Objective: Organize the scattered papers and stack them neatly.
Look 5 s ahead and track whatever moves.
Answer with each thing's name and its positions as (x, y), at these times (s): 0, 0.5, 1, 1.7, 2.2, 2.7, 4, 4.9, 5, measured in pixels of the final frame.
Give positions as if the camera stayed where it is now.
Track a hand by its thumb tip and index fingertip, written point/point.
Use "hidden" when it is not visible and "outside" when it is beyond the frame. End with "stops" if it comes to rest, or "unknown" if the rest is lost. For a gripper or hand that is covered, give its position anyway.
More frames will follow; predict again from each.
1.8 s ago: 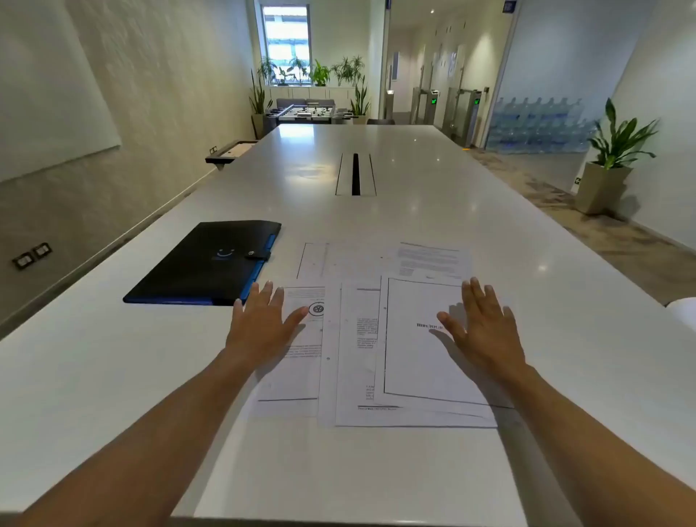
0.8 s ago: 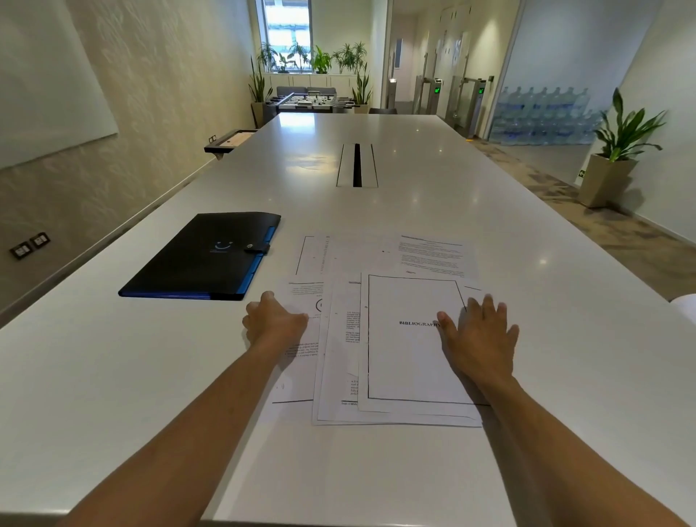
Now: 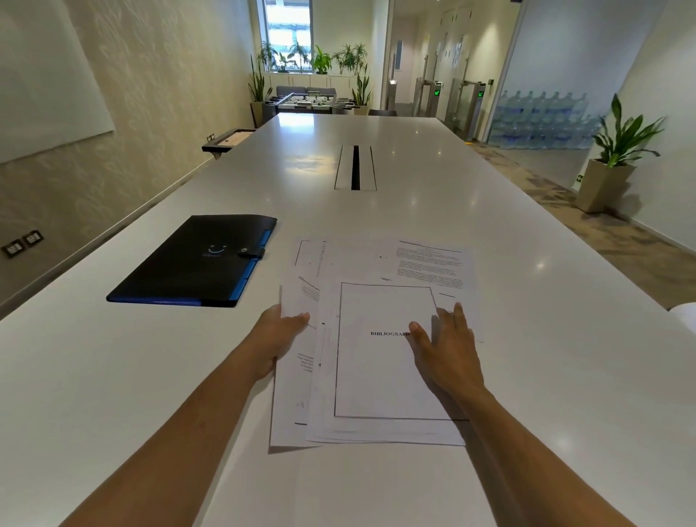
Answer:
stack of white printed papers: (375, 352) (371, 352) (373, 303) (385, 267) (378, 265) (382, 262) (387, 296) (364, 304) (364, 299)
left hand: (310, 314)/(305, 308) (342, 341)/(333, 317) (343, 299)/(329, 253) (359, 260)/(333, 222) (337, 253)/(323, 231) (328, 262)/(316, 245) (315, 284)/(290, 273) (331, 301)/(318, 281) (333, 295)/(318, 271)
right hand: (415, 323)/(440, 307) (401, 319)/(415, 305) (420, 298)/(416, 287) (418, 284)/(429, 249) (422, 291)/(432, 263) (420, 285)/(428, 266) (434, 303)/(438, 292) (409, 307)/(409, 296) (409, 305)/(409, 294)

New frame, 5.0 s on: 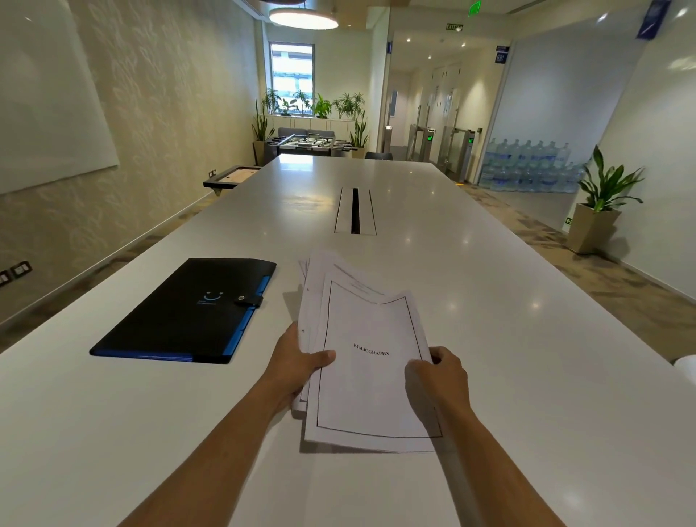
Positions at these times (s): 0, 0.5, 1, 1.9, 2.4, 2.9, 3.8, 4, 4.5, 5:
stack of white printed papers: (368, 359) (391, 325) (415, 248) (424, 296) (436, 280) (402, 251) (382, 300) (377, 298) stops
left hand: (335, 355)/(320, 327) (350, 329)/(337, 284) (346, 289)/(316, 247) (356, 308)/(382, 273) (360, 277)/(386, 249) (332, 269)/(321, 236) (334, 262)/(315, 243) (345, 295)/(327, 273) (330, 299)/(321, 277) (338, 322)/(319, 301)
right hand: (416, 366)/(415, 354) (430, 339)/(432, 347) (462, 278)/(471, 254) (437, 323)/(433, 299) (448, 312)/(438, 291) (446, 270)/(466, 248) (426, 296)/(450, 266) (415, 323)/(429, 287) (421, 313)/(430, 291) (410, 350)/(415, 327)

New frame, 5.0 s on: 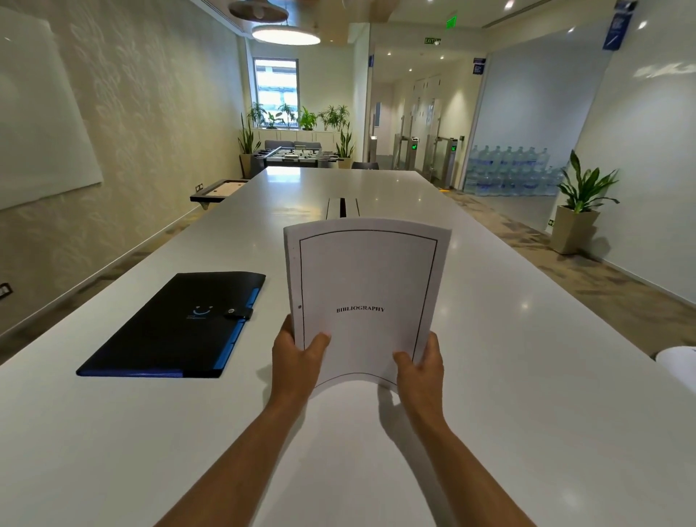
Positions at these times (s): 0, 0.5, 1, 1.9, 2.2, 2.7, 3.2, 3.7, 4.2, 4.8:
stack of white printed papers: (362, 306) (367, 296) (369, 306) (372, 320) (369, 332) (368, 331) (369, 329) (371, 325) (374, 319) (353, 303)
left hand: (328, 330)/(309, 311) (331, 316)/(323, 303) (351, 341)/(333, 321) (311, 314)/(279, 282) (313, 317)/(263, 261) (309, 306)/(288, 275) (302, 329)/(281, 303) (303, 328)/(287, 309) (302, 328)/(290, 306) (323, 316)/(295, 313)
right hand: (399, 354)/(403, 332) (402, 357)/(431, 348) (415, 345)/(426, 330) (434, 323)/(453, 293) (430, 330)/(476, 275) (439, 318)/(468, 280) (443, 340)/(448, 318) (441, 347)/(445, 327) (444, 349)/(444, 335) (393, 368)/(404, 344)

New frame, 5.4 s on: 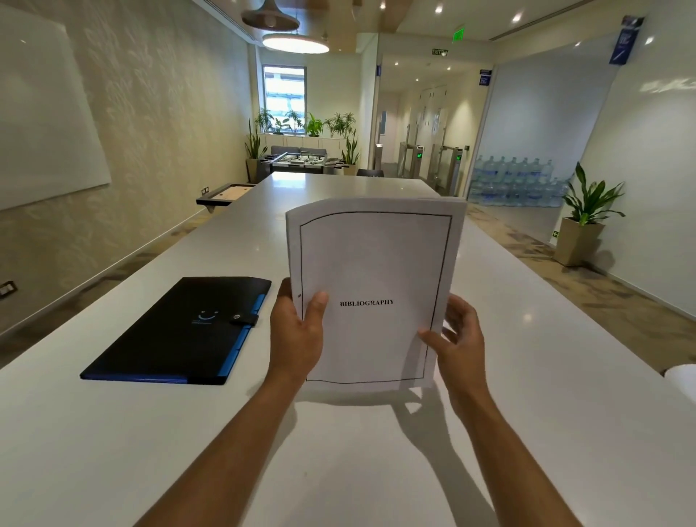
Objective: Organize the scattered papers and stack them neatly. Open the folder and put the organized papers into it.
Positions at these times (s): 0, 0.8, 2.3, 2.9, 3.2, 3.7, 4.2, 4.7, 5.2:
stack of white printed papers: (369, 300) (376, 321) (374, 372) (369, 373) (373, 374) stops
black and blue expanding folder: (188, 327) (188, 327) (188, 327) (188, 327) (192, 332) (209, 373) (211, 381) stops
left hand: (327, 289)/(310, 282) (334, 330)/(318, 316) (336, 370)/(320, 342) (263, 351)/(239, 333) (254, 360)/(233, 362) (277, 408)/(262, 414) (264, 386)/(265, 371) (261, 383)/(256, 362) (284, 395)/(274, 359)
right hand: (420, 333)/(441, 296) (414, 358)/(421, 338) (427, 390)/(424, 382) (391, 364)/(396, 344) (363, 364)/(366, 350) (304, 358)/(308, 347) (264, 361)/(275, 361) (279, 353)/(282, 324) (305, 349)/(303, 335)

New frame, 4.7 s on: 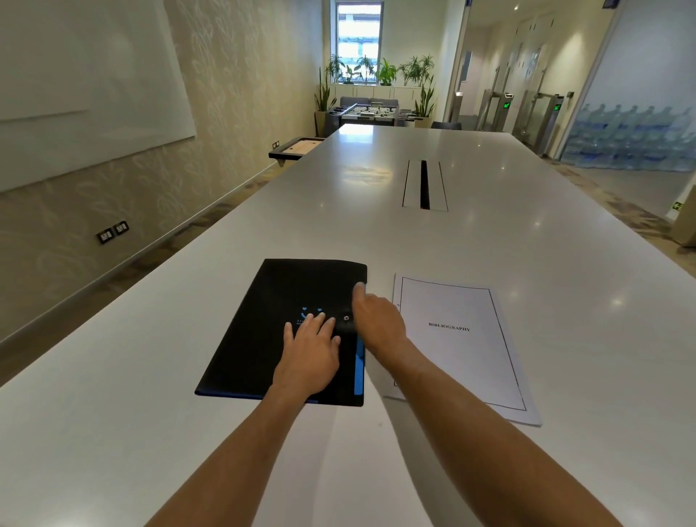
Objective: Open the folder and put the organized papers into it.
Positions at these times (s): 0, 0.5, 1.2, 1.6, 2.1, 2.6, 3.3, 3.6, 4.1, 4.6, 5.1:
black and blue expanding folder: (296, 326) (296, 327) (307, 325) (299, 322) (318, 312) (322, 313) (310, 326) stops
left hand: (336, 333)/(332, 313) (359, 347)/(350, 312) (370, 333)/(372, 306) (340, 294)/(340, 286) (358, 297)/(314, 246) (327, 296)/(317, 253) (345, 302)/(342, 311) (390, 337)/(358, 328) (393, 353)/(356, 333) stops
right hand: (354, 307)/(359, 279) (380, 306)/(379, 292) (396, 300)/(394, 288) (395, 301)/(390, 292) (400, 292)/(397, 282) (398, 288)/(395, 276) (410, 302)/(427, 286) (488, 328)/(508, 318) (493, 336)/(515, 344) (496, 340)/(509, 342) (492, 336)/(515, 323)

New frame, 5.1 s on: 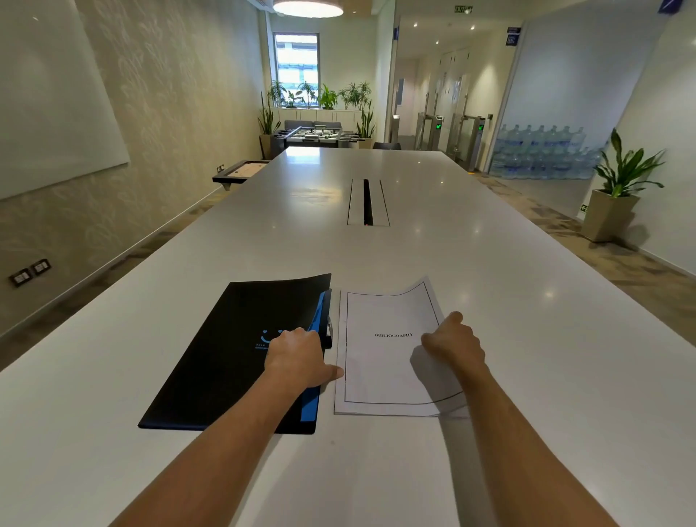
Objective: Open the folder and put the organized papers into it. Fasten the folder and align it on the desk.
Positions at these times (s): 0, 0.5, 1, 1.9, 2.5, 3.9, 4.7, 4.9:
stack of white printed papers: (395, 347) (394, 344) (395, 345) (381, 322) (362, 345) hidden hidden hidden
black and blue expanding folder: (252, 350) (251, 350) (250, 351) (262, 352) (310, 367) (325, 366) stops
left hand: (340, 366)/(304, 355) (339, 366)/(303, 354) (341, 365)/(303, 356) (313, 342)/(314, 346) (360, 338)/(355, 331) (379, 369)/(376, 339) (376, 369)/(372, 340) (373, 367)/(367, 342)
right hand: (431, 339)/(451, 325) (421, 328)/(437, 324) (440, 344)/(442, 350) (428, 325)/(424, 307) (352, 354)/(364, 333) (380, 360)/(375, 343) (381, 362)/(378, 347) (384, 368)/(393, 354)

